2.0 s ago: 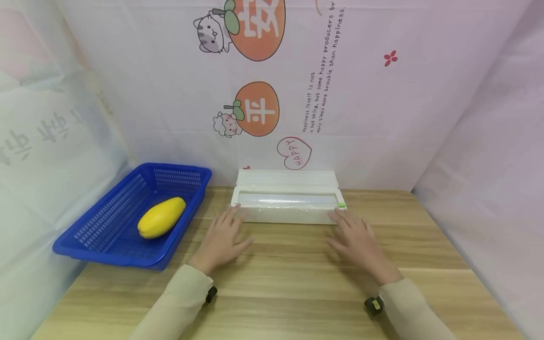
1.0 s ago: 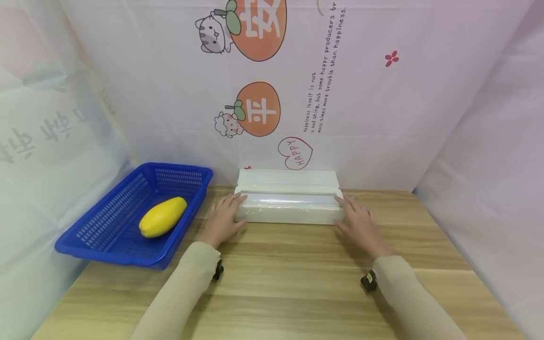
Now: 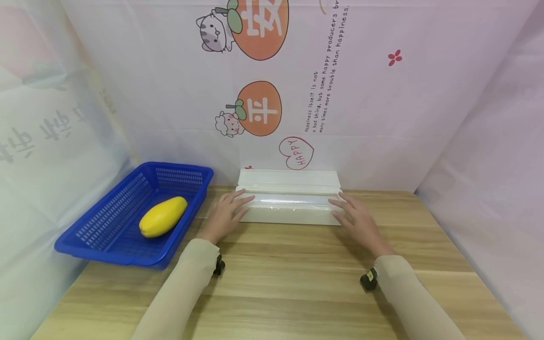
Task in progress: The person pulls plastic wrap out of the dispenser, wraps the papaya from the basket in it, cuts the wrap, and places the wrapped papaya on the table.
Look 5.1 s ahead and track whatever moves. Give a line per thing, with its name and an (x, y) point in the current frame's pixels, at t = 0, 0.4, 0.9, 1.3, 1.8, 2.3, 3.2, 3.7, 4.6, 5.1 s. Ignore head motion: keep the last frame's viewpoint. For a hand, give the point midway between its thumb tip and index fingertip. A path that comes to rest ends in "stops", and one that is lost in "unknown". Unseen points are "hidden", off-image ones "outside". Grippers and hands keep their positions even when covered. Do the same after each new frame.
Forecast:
clear plastic wrap sheet: (290, 208) (290, 205) (291, 205) (291, 203) (290, 200) (291, 197) (292, 191) (293, 188) (293, 182) (294, 178)
left hand: (257, 202) (255, 199) (256, 199) (256, 197) (255, 195) (254, 189) (254, 179) (252, 173) (250, 162) (249, 153)
right hand: (337, 207) (338, 205) (340, 201) (340, 201) (341, 200) (342, 195) (346, 186) (349, 182) (355, 171) (359, 163)

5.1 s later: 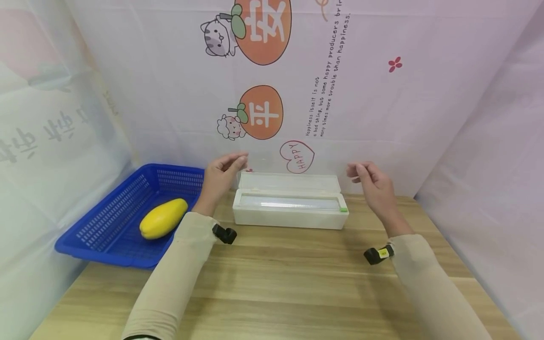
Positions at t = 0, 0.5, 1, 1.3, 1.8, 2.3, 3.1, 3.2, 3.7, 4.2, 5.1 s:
clear plastic wrap sheet: (295, 180) (296, 175) (297, 171) (298, 168) (298, 162) (299, 156) (301, 168) (301, 170) (300, 185) (298, 202) (296, 235)
left hand: (251, 156) (249, 148) (248, 140) (247, 134) (246, 124) (246, 116) (242, 140) (242, 145) (238, 173) (242, 189) (242, 232)
right hand: (360, 167) (363, 159) (368, 150) (371, 145) (374, 136) (378, 128) (386, 150) (386, 156) (383, 183) (375, 200) (369, 241)

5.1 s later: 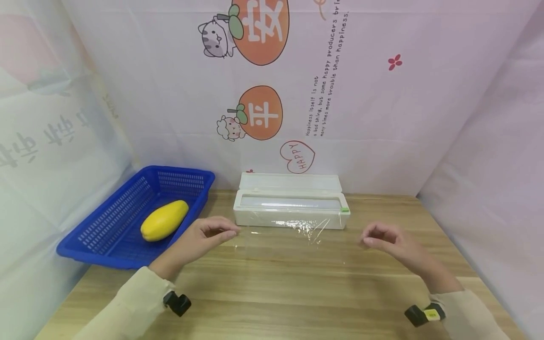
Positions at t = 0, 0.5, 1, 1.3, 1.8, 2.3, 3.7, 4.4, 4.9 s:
clear plastic wrap sheet: (297, 236) (296, 251) (296, 263) (295, 267) stops
left hand: (242, 234) (247, 281) (247, 302) (247, 314) (250, 306) (249, 282) (187, 194) (178, 204) (176, 210)
right hand: (371, 241) (366, 282) (366, 306) (363, 313) (354, 297) (350, 291) stops

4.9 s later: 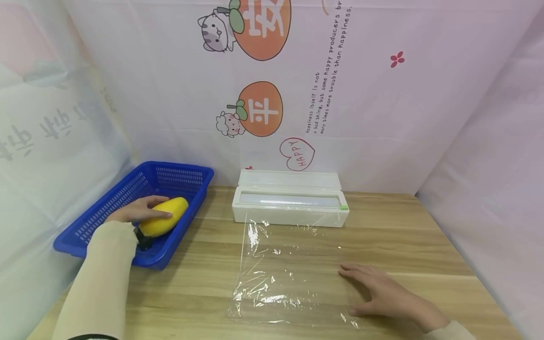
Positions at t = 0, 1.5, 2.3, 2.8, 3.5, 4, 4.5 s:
yellow papaya: (164, 216) (179, 191) (227, 210) (262, 238) (295, 270) (306, 277) (301, 276)
left hand: (174, 207) (189, 181) (237, 206) (272, 235) (306, 268) (317, 275) (313, 274)

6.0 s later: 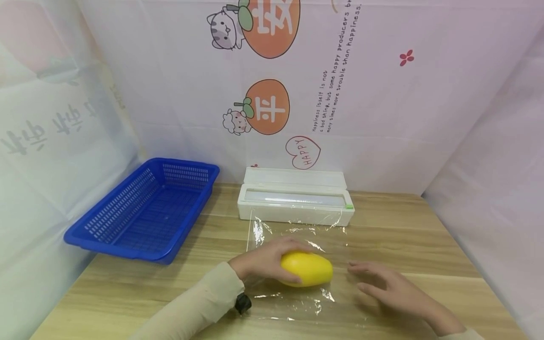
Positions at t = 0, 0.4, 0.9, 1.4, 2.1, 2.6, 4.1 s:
yellow papaya: (304, 269) (304, 269) (302, 269) (302, 269) (302, 269) (302, 269) (301, 255)
clear plastic wrap sheet: (298, 264) (298, 264) (298, 264) (298, 264) (299, 265) (300, 258) (300, 243)
left hand: (313, 268) (311, 263) (283, 254) (258, 301) (250, 309) (253, 290) (271, 245)
right hand: (360, 278) (360, 282) (360, 311) (361, 322) (363, 323) (368, 306) (355, 255)

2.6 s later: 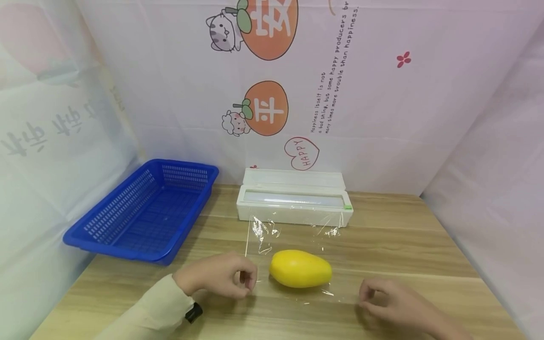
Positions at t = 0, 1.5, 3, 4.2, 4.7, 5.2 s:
yellow papaya: (300, 269) (299, 256) (298, 245) (299, 250) (299, 247) (299, 240)
clear plastic wrap sheet: (298, 258) (299, 243) (297, 236) (297, 239) (297, 237) (297, 231)
left hand: (252, 290) (270, 246) (282, 237) (289, 248) (291, 244) (287, 236)
right hand: (366, 306) (353, 255) (316, 242) (317, 247) (312, 249) (313, 243)

